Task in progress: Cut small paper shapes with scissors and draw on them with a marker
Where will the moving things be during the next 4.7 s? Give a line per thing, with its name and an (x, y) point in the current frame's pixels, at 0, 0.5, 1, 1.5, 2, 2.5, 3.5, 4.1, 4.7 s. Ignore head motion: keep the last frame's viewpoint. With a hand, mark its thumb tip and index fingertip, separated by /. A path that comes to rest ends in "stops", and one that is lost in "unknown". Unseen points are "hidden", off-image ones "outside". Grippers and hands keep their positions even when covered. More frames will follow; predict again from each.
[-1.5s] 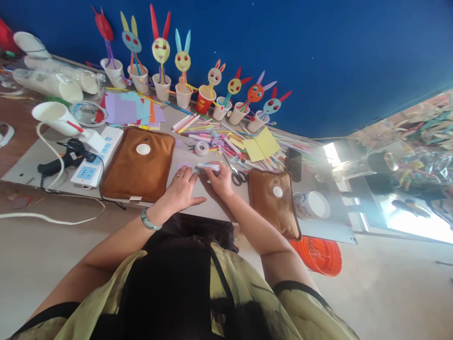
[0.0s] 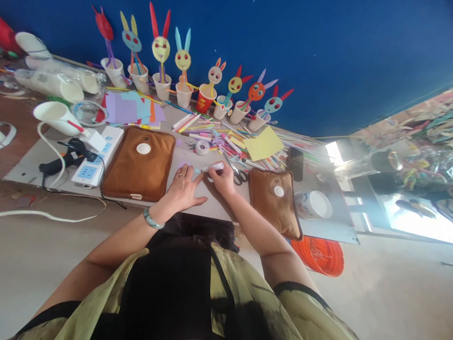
round purple paper cutout: (185, 167) (185, 167) (185, 167) (185, 167) (185, 167) (189, 181) (184, 183) (186, 182) (188, 184)
left hand: (204, 197)/(203, 174) (205, 197)/(203, 174) (192, 182)/(197, 175) (181, 169)/(181, 168) (182, 172)/(182, 170) (193, 196)/(193, 188) (193, 201)/(192, 191) stops
right hand: (210, 167)/(211, 170) (216, 165)/(217, 162) (219, 170)/(219, 168) (200, 167)/(200, 169) (198, 168)/(197, 171) (201, 174)/(203, 174) (190, 177)/(189, 177) (187, 180)/(188, 179) (195, 188)/(188, 183)

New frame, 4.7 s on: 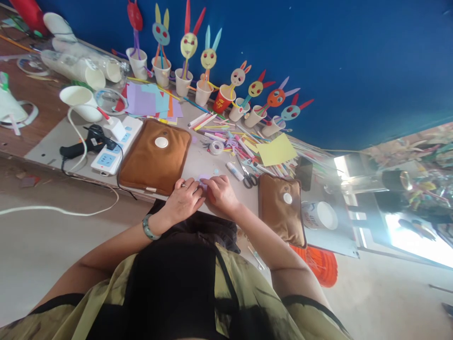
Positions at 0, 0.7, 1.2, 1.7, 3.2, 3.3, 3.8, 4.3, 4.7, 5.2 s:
tiny light blue paper cutout: (216, 172) (216, 172) (216, 172) (217, 168) hidden hidden (209, 180) (208, 180) (208, 180) hidden
right hand: (207, 187)/(200, 181) (211, 190)/(203, 181) (222, 174)/(219, 172) (220, 169)/(218, 170) (209, 180)/(207, 179) (210, 180)/(207, 179) (213, 178)/(210, 180) (210, 182)/(209, 183) (213, 184)/(208, 182) (219, 189)/(213, 179)

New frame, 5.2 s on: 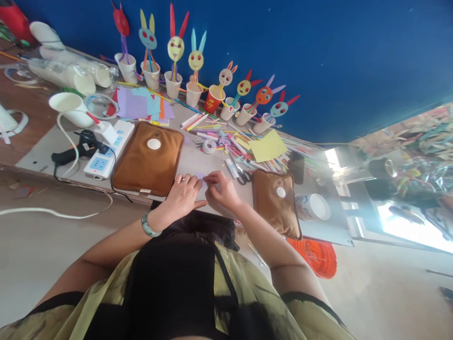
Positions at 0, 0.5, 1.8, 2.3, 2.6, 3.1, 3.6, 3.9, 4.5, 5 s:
black smartphone: (297, 167) (297, 167) (298, 166) (290, 169) (284, 172) (271, 177) (266, 182) (272, 185) stops
left hand: (205, 201)/(200, 184) (206, 202)/(201, 182) (209, 190)/(205, 176) stops
right hand: (213, 187)/(207, 177) (212, 192)/(204, 181) (288, 164)/(303, 171) unknown

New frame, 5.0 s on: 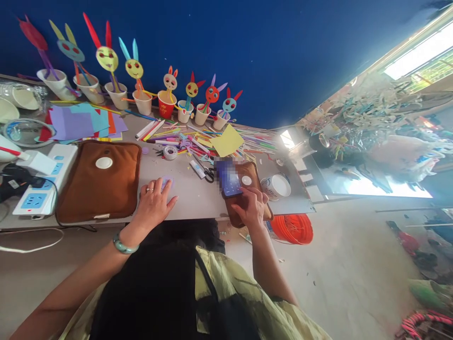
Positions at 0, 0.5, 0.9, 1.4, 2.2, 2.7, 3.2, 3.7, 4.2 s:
right hand: (232, 202)/(240, 190) (224, 200)/(232, 183) (218, 202)/(224, 188) (220, 200)/(228, 186) (227, 199)/(229, 197) (196, 215)/(198, 219) (175, 212)/(178, 216) (177, 204)/(178, 204) (179, 202)/(180, 196)

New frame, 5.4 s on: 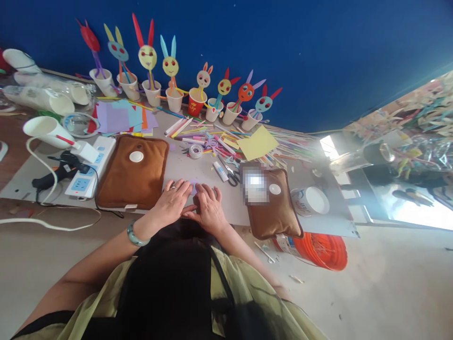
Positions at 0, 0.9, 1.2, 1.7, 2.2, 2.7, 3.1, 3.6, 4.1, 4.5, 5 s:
left hand: (195, 204)/(194, 188) (191, 204)/(191, 195) (195, 206)/(194, 189) (196, 206)/(194, 188) (199, 211)/(199, 185) (199, 211)/(198, 183) (199, 211)/(198, 182) (186, 201)/(185, 176) (194, 207)/(195, 187) stops
right hand: (184, 212)/(193, 198) (186, 213)/(195, 200) (183, 216)/(192, 198) (190, 213)/(199, 198) (197, 205)/(201, 200) (200, 205)/(203, 201) (200, 205)/(203, 201) (200, 203)/(203, 202) (197, 203)/(200, 198) (189, 209)/(194, 200) (185, 208)/(193, 197)

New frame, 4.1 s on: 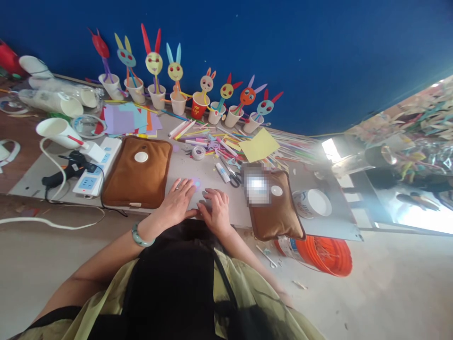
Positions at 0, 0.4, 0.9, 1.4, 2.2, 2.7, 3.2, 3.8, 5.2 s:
white marker pen: hidden hidden hidden hidden hidden (233, 150) (251, 146) hidden (297, 211)
black marker cap: hidden hidden hidden hidden hidden hidden (245, 158) hidden (191, 230)
left hand: (196, 208)/(198, 188) (197, 208)/(196, 189) (197, 209)/(197, 190) (197, 209)/(197, 190) (196, 208)/(198, 189) (196, 207)/(197, 190) (196, 207)/(198, 190) (203, 222)/(195, 227) (193, 231)/(188, 238)
right hand: (200, 203)/(203, 199) (191, 208)/(197, 200) (188, 208)/(195, 197) (187, 208)/(195, 195) (249, 166)/(247, 167) (239, 161)/(240, 158) (256, 135)/(252, 134) (199, 228)/(200, 224) (277, 201)/(265, 199)

